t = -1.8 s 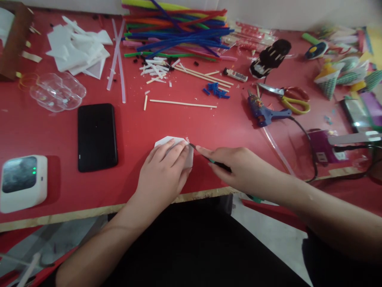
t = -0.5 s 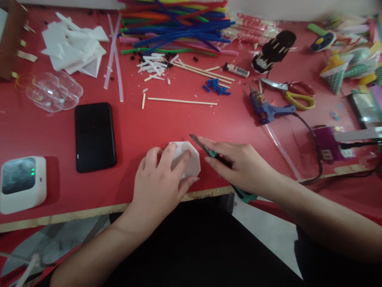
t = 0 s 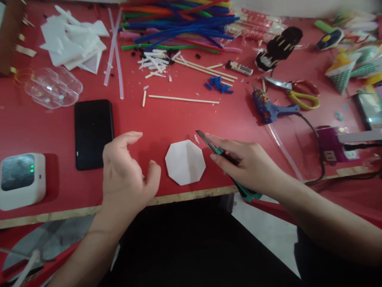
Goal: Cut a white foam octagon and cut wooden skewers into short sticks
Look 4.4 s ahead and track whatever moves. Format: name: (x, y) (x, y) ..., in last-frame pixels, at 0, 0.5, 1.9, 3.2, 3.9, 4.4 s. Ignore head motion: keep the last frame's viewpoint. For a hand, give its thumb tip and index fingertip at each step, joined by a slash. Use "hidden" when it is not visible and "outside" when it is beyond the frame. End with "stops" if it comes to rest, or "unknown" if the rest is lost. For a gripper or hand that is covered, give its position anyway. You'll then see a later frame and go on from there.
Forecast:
white foam octagon: (185, 162) (185, 162) (168, 143) (173, 151) stops
green and black utility knife: (228, 161) (235, 160) (231, 124) (222, 152) (216, 157) (214, 156)
left hand: (155, 162)/(145, 136) (193, 188)/(177, 141) (168, 163)/(165, 143) (182, 169)/(184, 147) (184, 165)/(186, 147) (183, 162)/(186, 146)
right hand: (215, 155)/(202, 133) (222, 154)/(209, 135) (188, 51)/(175, 43) (220, 156)/(212, 139) (212, 158)/(193, 139) (209, 157)/(190, 140)

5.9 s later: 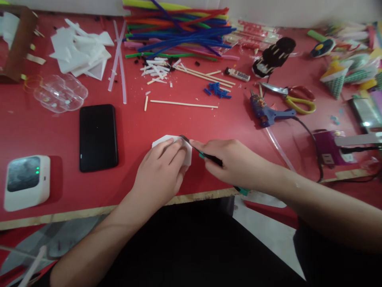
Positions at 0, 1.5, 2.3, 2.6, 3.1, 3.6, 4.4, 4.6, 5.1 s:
white foam octagon: (173, 151) (172, 154) (172, 149) (173, 150) (166, 145) (172, 148) stops
green and black utility knife: (213, 160) (236, 142) (245, 148) (245, 148) (245, 148) (242, 142) (209, 150) stops
left hand: (183, 164)/(187, 148) (175, 175)/(161, 131) (179, 171)/(188, 159) (190, 177)/(190, 163) (175, 168)/(182, 149) (185, 164)/(185, 148) (186, 163)/(186, 143) (185, 163)/(185, 143) (187, 165)/(183, 142)
right hand: (208, 159)/(188, 152) (229, 142)/(223, 131) (205, 101)/(201, 107) (187, 41)/(185, 43) (213, 103)/(215, 101) (236, 142)/(223, 133) (200, 147)/(184, 136) stops

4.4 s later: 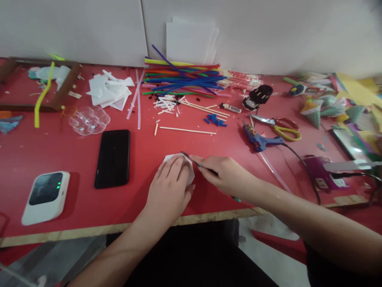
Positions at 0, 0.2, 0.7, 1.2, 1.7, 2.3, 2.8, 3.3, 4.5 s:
green and black utility knife: (209, 171) (209, 171) (207, 172) (208, 170) (211, 175) (219, 184) (240, 178) hidden (229, 167)
right hand: (201, 168)/(187, 158) (201, 168)/(187, 158) (199, 168)/(186, 160) (198, 168)/(186, 161) (203, 172)/(188, 164) (211, 180)/(196, 169) (224, 171)/(215, 157) (199, 156)/(192, 148) (176, 111)/(175, 116)

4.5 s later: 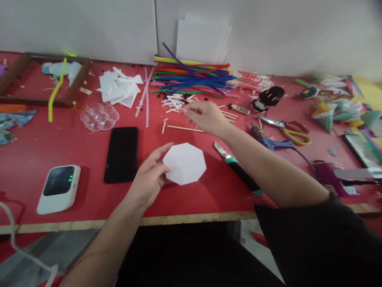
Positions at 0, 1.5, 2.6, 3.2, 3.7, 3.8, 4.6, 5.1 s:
white foam octagon: (184, 163) (184, 146) (181, 165) (184, 172) (192, 158) (192, 159) (190, 171) (190, 172)
green and black utility knife: (238, 169) (238, 169) (238, 169) (236, 170) (221, 168) (223, 165) (218, 174) (218, 175)
left hand: (172, 167)/(171, 144) (182, 162)/(163, 138) (191, 185)/(195, 172) (187, 192)/(187, 176) (200, 184)/(194, 163) (203, 182)/(197, 157) (196, 186)/(198, 165) (197, 186)/(198, 166)
right hand: (185, 111)/(183, 115) (203, 149)/(203, 139) (229, 143)/(228, 136) (234, 174)/(225, 162) (219, 169)/(209, 153) (219, 165)/(211, 148) (213, 172)/(200, 160) (213, 173)/(197, 161)

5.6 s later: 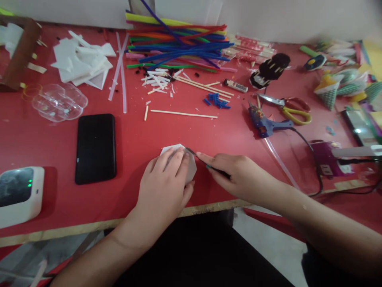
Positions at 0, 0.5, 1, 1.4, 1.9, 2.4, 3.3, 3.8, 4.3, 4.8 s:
white foam octagon: (178, 163) (179, 163) (169, 159) (170, 162) (175, 167) (180, 168) (178, 167) (167, 158) stops
green and black utility knife: (217, 171) (226, 180) (233, 179) (233, 167) (219, 172) (221, 174) (220, 174) (222, 172) stops
left hand: (187, 178)/(188, 156) (187, 178)/(190, 156) (173, 183)/(185, 161) (176, 174)/(169, 152) (185, 183)/(174, 151) (194, 195)/(169, 145) (185, 190)/(177, 153) (118, 144)/(181, 146) (126, 145)/(184, 150) (130, 145)/(182, 150)
right hand: (213, 169)/(195, 156) (221, 180)/(203, 163) (225, 178)/(210, 159) (226, 166)/(211, 150) (213, 169)/(195, 147) (215, 171)/(196, 150) (214, 170)/(198, 150) (215, 160)/(210, 139) (217, 160)/(212, 137) (218, 161)/(213, 139)

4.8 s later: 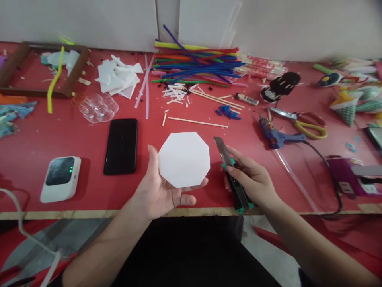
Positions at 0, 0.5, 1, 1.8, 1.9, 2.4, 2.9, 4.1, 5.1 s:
white foam octagon: (184, 159) (193, 172) (189, 169) stops
green and black utility knife: (233, 175) (234, 177) (231, 181) (229, 183) stops
left hand: (151, 145)/(195, 153) (198, 191)/(189, 153) (196, 202)/(182, 163) (194, 185)/(201, 170) (194, 185)/(201, 170) (194, 182)/(198, 165) stops
right hand: (227, 166)/(223, 147) (225, 169)/(219, 149) (226, 178)/(213, 159) (224, 180)/(210, 160) (224, 181)/(209, 161) (224, 181)/(209, 164) stops

